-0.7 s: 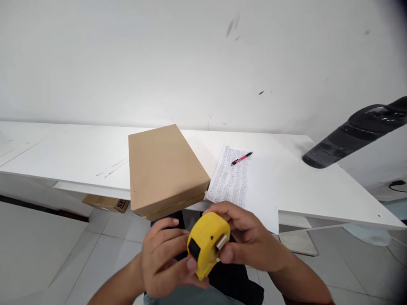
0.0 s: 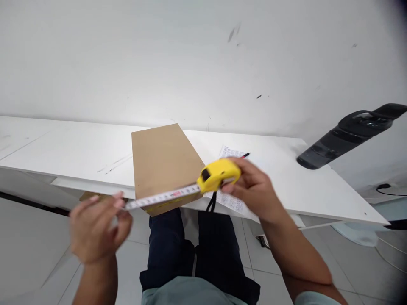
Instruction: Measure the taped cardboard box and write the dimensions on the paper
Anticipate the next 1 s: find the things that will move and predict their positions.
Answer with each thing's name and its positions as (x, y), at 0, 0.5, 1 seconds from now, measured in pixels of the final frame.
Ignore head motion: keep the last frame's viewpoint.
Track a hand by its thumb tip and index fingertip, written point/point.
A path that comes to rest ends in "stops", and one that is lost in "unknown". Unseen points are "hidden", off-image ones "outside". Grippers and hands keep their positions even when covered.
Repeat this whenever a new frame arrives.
yellow tape measure: (219, 175) (215, 144) (211, 145)
right hand: (214, 200)/(208, 173) (216, 150)/(215, 130) (213, 151)/(211, 131)

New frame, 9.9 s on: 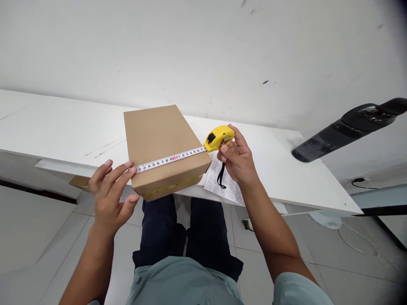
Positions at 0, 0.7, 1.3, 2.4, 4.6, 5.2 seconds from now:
taped cardboard box: (165, 152) (165, 152) (165, 150) (185, 153) stops
yellow tape measure: (219, 138) (230, 169) (233, 169) (289, 159) (239, 214) (217, 206)
left hand: (139, 196)/(135, 169) (149, 211)/(150, 217) (220, 171)/(209, 151) (171, 195)/(171, 186) (191, 219)/(194, 218) (147, 175)/(138, 164)
right hand: (220, 147)/(225, 125) (227, 179)/(230, 148) (234, 172)/(236, 168) (284, 172)/(284, 168) (243, 231)/(249, 198) (220, 214)/(222, 181)

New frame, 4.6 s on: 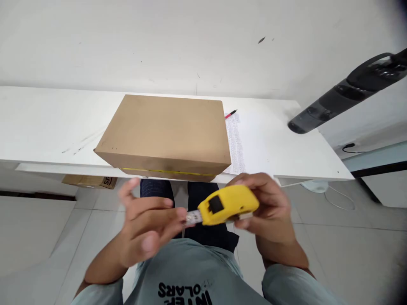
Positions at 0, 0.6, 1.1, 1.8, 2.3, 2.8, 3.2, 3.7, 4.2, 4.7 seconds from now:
taped cardboard box: (167, 137) (165, 139) (150, 148) (177, 133) (180, 131) (180, 131) (180, 131) (174, 127) (141, 93) (141, 93)
yellow tape measure: (228, 205) (208, 192) (206, 260) (159, 199) (187, 185) (233, 186) (256, 127) (248, 127) (229, 215) (238, 208)
left hand: (179, 212)/(176, 219) (128, 171)/(117, 158) (54, 110)/(49, 91) unknown
right hand: (232, 222)/(239, 186) (211, 200)/(212, 166) (218, 258)/(203, 232) (167, 215)/(159, 186) (191, 204)/(201, 152) (229, 204)/(259, 153) (256, 138)/(278, 111) (251, 142)/(272, 112) (240, 226)/(261, 182) (253, 191)/(242, 185)

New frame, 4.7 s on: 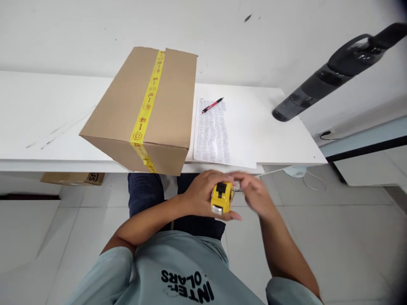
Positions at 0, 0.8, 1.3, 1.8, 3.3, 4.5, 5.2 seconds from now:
yellow tape measure: (221, 197) (173, 119) (166, 112) (167, 112) (170, 114) stops
red and black pen: (212, 105) (212, 105) (194, 101) (200, 101) (200, 105) (202, 105) (203, 104)
sheet of paper with writing: (224, 132) (187, 145) stops
left hand: (237, 224)/(235, 178) (184, 132)/(176, 118) (179, 116)/(171, 115) (180, 116)/(170, 115) (184, 119)/(171, 117) stops
right hand: (236, 180)/(226, 175) (211, 122)/(205, 114) (210, 103)/(207, 100) (188, 115)/(191, 117) (191, 118)/(190, 121) stops

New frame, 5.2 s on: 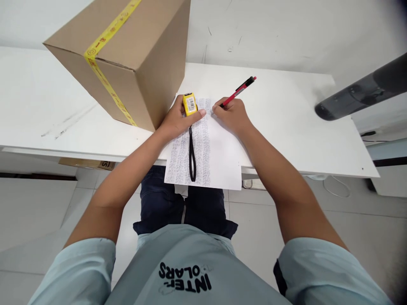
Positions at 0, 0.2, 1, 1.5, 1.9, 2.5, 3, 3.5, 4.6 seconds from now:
yellow tape measure: (189, 104) (189, 105) (175, 187) (200, 194) (224, 194) (238, 180) (225, 54) (176, 39) (256, 166)
left hand: (207, 112)/(191, 106) (204, 112)/(190, 106) (194, 187)/(179, 172) (204, 209)/(198, 183) (120, 169)/(121, 166) (103, 151)/(102, 143) outside/(5, 4) (34, 12)/(71, 34) unknown
right hand: (212, 106)/(215, 112) (214, 106)/(215, 110) (235, 102)/(236, 93) (203, 198)/(194, 185) (213, 199)/(212, 183) (232, 192)/(228, 172) (225, 61)/(238, 10) (162, 46)/(170, 22) (262, 201)/(251, 133)

